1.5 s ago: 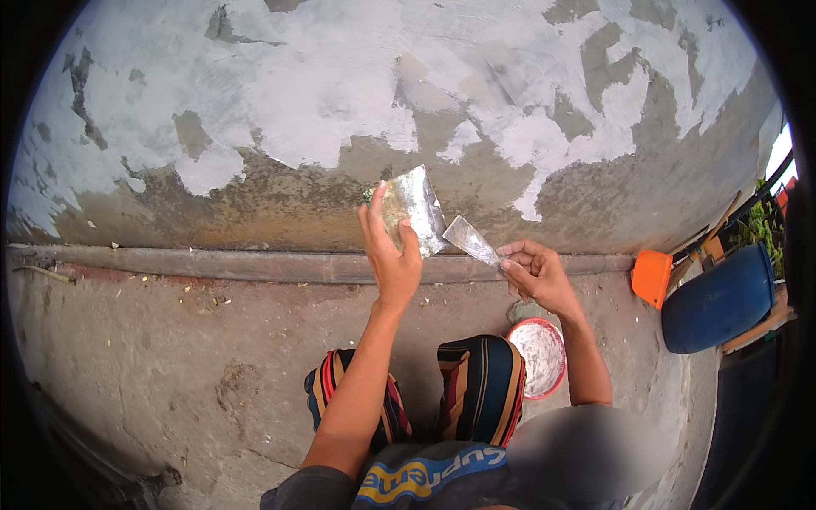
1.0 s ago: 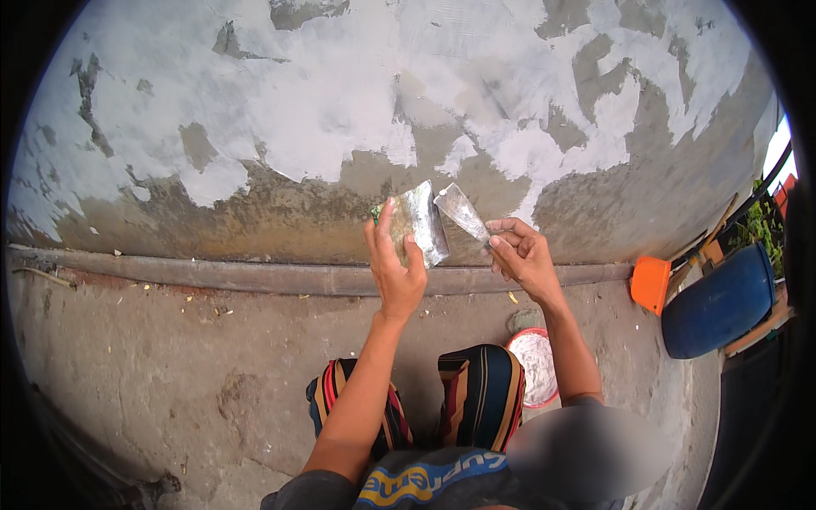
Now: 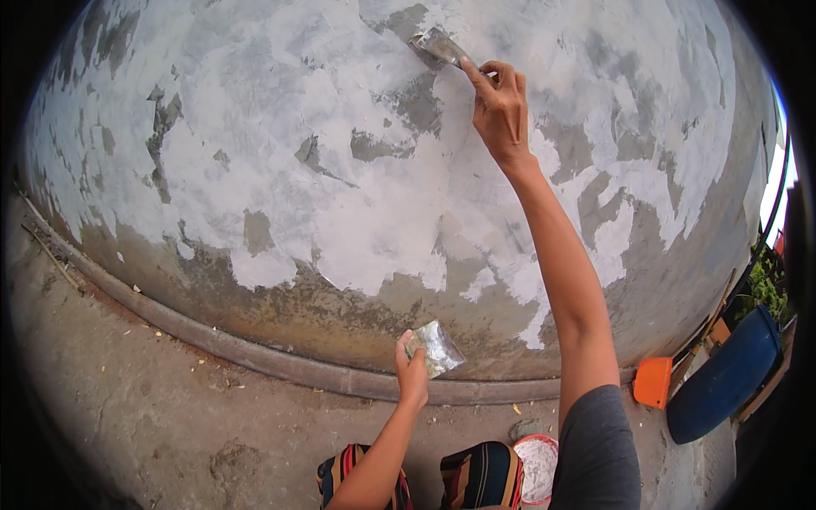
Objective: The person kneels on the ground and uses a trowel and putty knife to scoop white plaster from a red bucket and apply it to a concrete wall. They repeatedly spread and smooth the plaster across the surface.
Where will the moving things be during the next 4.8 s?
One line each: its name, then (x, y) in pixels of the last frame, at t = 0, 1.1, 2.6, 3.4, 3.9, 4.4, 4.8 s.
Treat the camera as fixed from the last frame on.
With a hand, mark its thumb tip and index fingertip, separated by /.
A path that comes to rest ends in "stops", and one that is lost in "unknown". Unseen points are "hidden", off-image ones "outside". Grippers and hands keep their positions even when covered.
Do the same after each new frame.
wide rectangular metal scraper: (435, 349) (437, 349) (441, 328) (494, 378) (552, 237) (437, 54) (427, 62)
putty knife with wooden handle: (456, 59) (467, 80) (427, 358) (373, 376) (383, 397) (369, 392) (364, 395)
left hand: (421, 348)/(410, 332) (424, 348)/(414, 332) (422, 345)/(417, 319) (372, 349)/(376, 347) (385, 377)/(383, 381) (366, 364)/(367, 370) (359, 365)/(362, 369)
right hand: (486, 90)/(462, 59) (496, 112)/(480, 84) (509, 358)/(489, 370) (500, 379)/(489, 373) (550, 241)/(543, 236) (458, 76)/(447, 43) (441, 87)/(437, 50)

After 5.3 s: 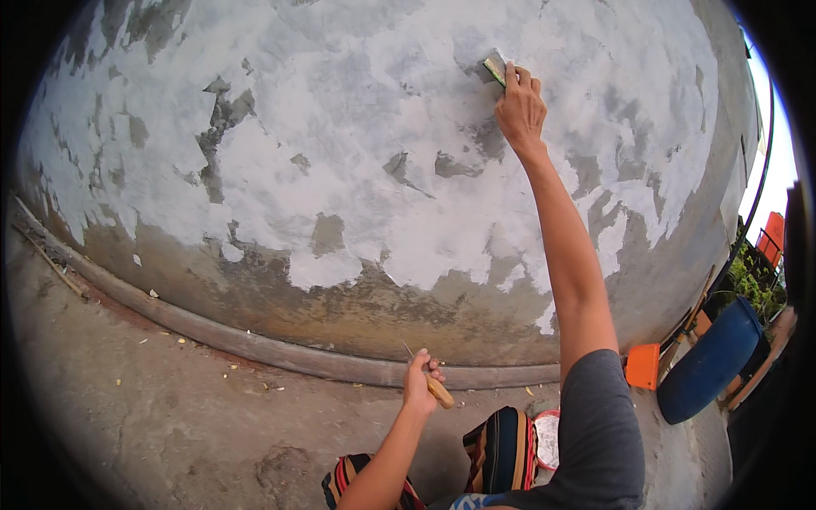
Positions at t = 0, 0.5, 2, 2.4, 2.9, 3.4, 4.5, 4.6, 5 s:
wide rectangular metal scraper: (497, 70) (521, 67) (450, 87) (492, 104) (506, 147) (475, 143) (399, 320) (395, 325) (389, 321)
putty knife with wooden handle: (428, 379) (433, 379) (426, 380) (426, 379) (422, 374) (412, 369) (376, 336) (371, 337) (364, 322)
left hand: (427, 354)/(427, 349) (429, 354)/(430, 350) (422, 353)/(423, 349) (423, 352)/(424, 347) (420, 351)/(414, 354) (423, 351)/(400, 356) (418, 332)/(394, 330) (409, 331)/(404, 331) (396, 332)/(378, 336)
right hand: (510, 93)/(511, 65) (529, 83)/(523, 61) (475, 106)/(464, 84) (497, 126)/(497, 96) (516, 138)/(505, 140) (486, 164)/(474, 134) (419, 320)/(401, 322) (415, 332)/(401, 328) (411, 355)/(397, 346)

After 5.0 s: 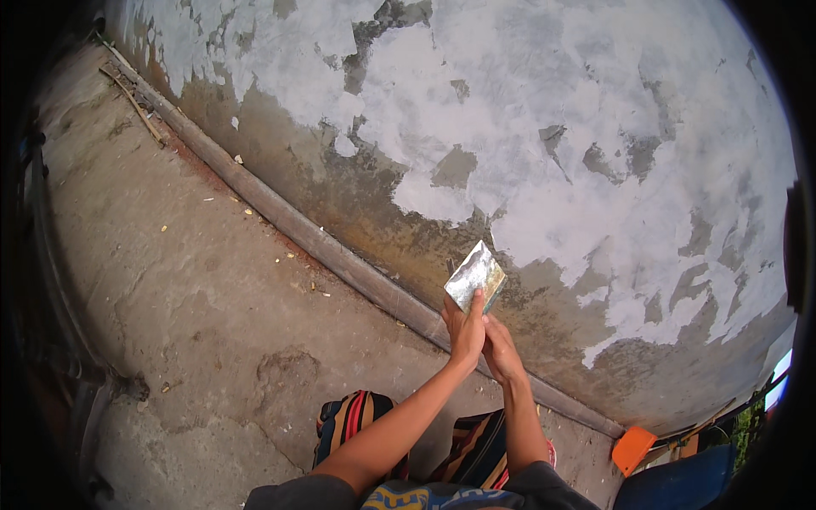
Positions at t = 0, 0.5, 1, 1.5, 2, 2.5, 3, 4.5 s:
wide rectangular metal scraper: (474, 278) (477, 275) (483, 279) (483, 281) (489, 286) (489, 292) stops
putty knife with wooden handle: (451, 268) (509, 299) (549, 283) (550, 278) (551, 274) (544, 272) (523, 282) (558, 255)
left hand: (479, 292)/(456, 287) (476, 285)/(476, 279) (490, 296)/(491, 287) (489, 297)/(488, 287) (493, 303)/(493, 292) (492, 307)/(490, 299) (489, 309)/(491, 307) (490, 313)/(479, 290)
right hand: (480, 320)/(469, 305) (512, 303)/(504, 297) (559, 291)/(559, 282) (558, 284)/(558, 278) (558, 281)/(559, 274) (554, 281)/(555, 271) (533, 289)/(532, 276) (571, 264)/(560, 250)

